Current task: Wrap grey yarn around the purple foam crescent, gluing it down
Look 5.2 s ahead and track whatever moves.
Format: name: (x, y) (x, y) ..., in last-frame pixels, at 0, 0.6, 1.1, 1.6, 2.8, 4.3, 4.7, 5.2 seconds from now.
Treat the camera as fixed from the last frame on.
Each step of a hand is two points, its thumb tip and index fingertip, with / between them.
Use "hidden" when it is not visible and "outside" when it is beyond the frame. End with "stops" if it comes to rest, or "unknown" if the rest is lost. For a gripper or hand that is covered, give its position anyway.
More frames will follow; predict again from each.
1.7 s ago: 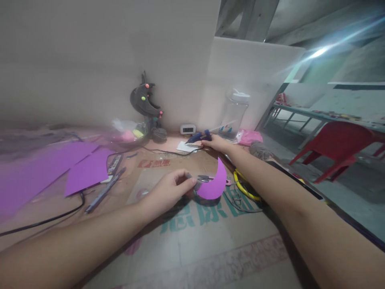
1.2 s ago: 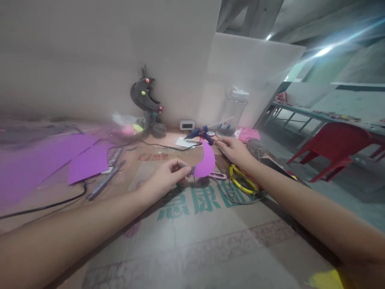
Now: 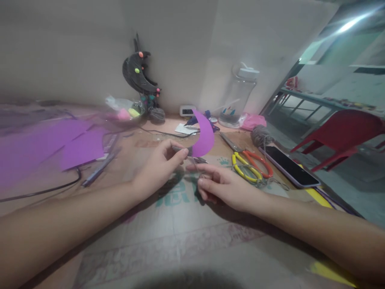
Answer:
purple foam crescent with grey yarn: (205, 137) (206, 163) (204, 163) (203, 165) (203, 163) (203, 178) (205, 183) (209, 184)
left hand: (188, 151)/(183, 154) (195, 161)/(195, 164) (199, 174)/(195, 167) (196, 172)/(194, 169) (197, 162)/(196, 155) (196, 162)/(194, 171) (197, 166)/(194, 175) (198, 166)/(196, 174)
right hand: (196, 182)/(185, 170) (205, 183)/(204, 187) (210, 165)/(204, 174) (209, 168)/(204, 175) (206, 175)/(201, 183) (210, 167)/(206, 168) (207, 168)/(206, 168) (216, 154)/(214, 155)

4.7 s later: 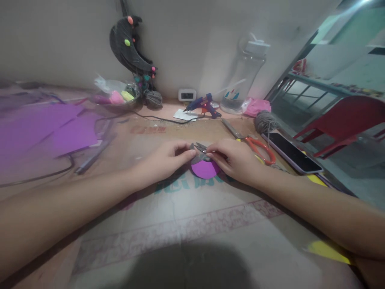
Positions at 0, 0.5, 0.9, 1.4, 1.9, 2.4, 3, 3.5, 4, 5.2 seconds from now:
purple foam crescent with grey yarn: (206, 169) (210, 171) (220, 180) (219, 168) (219, 171) (218, 168) (220, 168) (214, 132) (211, 134) (209, 132)
small pink thread snips: (203, 149) (203, 149) (203, 149) (203, 149) (203, 149) (203, 149) (203, 149) hidden hidden (219, 146)
left hand: (198, 152)/(194, 162) (199, 152)/(197, 161) (201, 157)/(197, 166) (200, 154)/(198, 158) (200, 154)/(196, 160) (200, 154)/(195, 162) (201, 156)/(197, 163) (196, 147)/(191, 147) (200, 156)/(198, 162) (198, 151)/(194, 160)
right hand: (209, 154)/(207, 155) (218, 140)/(216, 142) (217, 140)/(213, 139) (206, 151)/(200, 147) (208, 156)/(200, 151) (204, 158)/(205, 158) (204, 155)/(205, 157) (214, 143)/(214, 154) (208, 151)/(213, 164) (212, 150)/(207, 145)

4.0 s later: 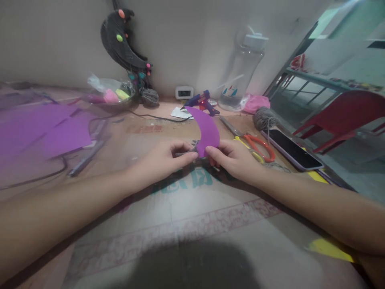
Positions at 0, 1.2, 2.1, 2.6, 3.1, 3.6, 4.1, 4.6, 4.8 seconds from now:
small pink thread snips: hidden (217, 144) (213, 166) (211, 156) (210, 156) (210, 158) (215, 155) (210, 157) (210, 157)
left hand: (198, 155)/(196, 161) (195, 150)/(191, 160) (195, 155)/(189, 165) (195, 157)/(189, 167) (196, 159)/(190, 169) stops
right hand: (205, 149)/(212, 162) (210, 149)/(205, 144) (216, 173)/(210, 164) (213, 158)/(209, 154) (213, 158)/(210, 155) (213, 158)/(208, 157) (214, 161)/(209, 152) (212, 158)/(208, 155) (212, 158)/(208, 155)

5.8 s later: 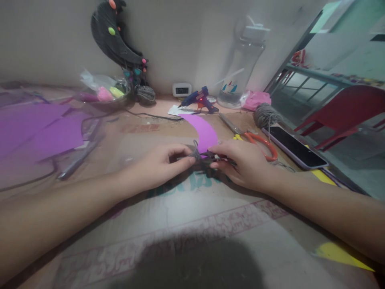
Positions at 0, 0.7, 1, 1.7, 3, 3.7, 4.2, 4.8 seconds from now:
blue hot glue gun: (199, 98) (199, 98) (199, 98) (199, 98) (199, 98) (199, 98) (198, 97) (198, 82)
purple foam crescent with grey yarn: (205, 133) (202, 136) (203, 136) (200, 134) (193, 177) (191, 176) (196, 176) (196, 178)
small pink thread snips: (212, 157) (208, 159) (209, 159) (210, 179) (215, 178) stops
left hand: (194, 160)/(191, 170) (196, 162)/(191, 171) (196, 163)/(192, 171) (191, 149)/(195, 150) (189, 144)/(185, 154) (186, 143)/(182, 153) (190, 144)/(186, 155) (190, 145)/(186, 156)
right hand: (212, 163)/(209, 153) (210, 160)/(207, 156) (212, 161)/(208, 155) (213, 181)/(217, 166) (217, 165)/(216, 168) (212, 153)/(210, 158) (212, 113)/(211, 102) (198, 94)/(201, 98)

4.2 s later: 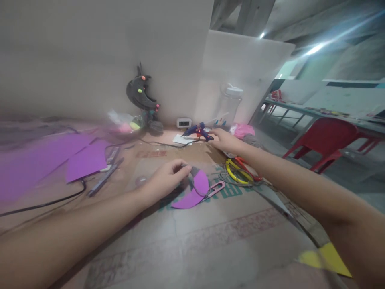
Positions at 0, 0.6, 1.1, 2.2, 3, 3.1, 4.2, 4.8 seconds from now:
blue hot glue gun: (197, 131) (197, 121) (235, 166) (228, 183) (230, 180) (230, 180) (231, 176) (231, 155)
right hand: (208, 142)/(207, 134) (197, 129)/(200, 131) (224, 174)/(225, 174) (217, 191)/(222, 188) (218, 186)/(226, 184) (218, 185)/(227, 185) (221, 179)/(230, 181) (225, 159)/(224, 157)

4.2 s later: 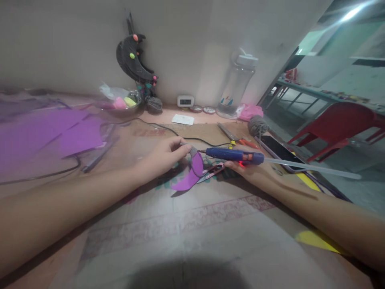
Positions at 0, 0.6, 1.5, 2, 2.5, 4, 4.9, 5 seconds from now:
blue hot glue gun: (235, 157) (238, 133) (199, 110) stops
purple foam crescent with grey yarn: (192, 175) (195, 176) (196, 176) (195, 164) (194, 165) (195, 184) (203, 178) (202, 173)
left hand: (193, 147)/(187, 155) (194, 148)/(190, 157) (193, 149)/(190, 158) (188, 139)/(185, 146) (185, 138)/(182, 147) (197, 155)/(191, 164) (197, 150)/(190, 161) (195, 147)/(189, 158)
right hand: (223, 160)/(233, 162) (229, 138)/(228, 136) (205, 115)/(207, 112) (205, 154)/(198, 146) (210, 153)/(209, 152) (209, 153)/(207, 155) (216, 143)/(213, 132) (217, 141)/(214, 144)

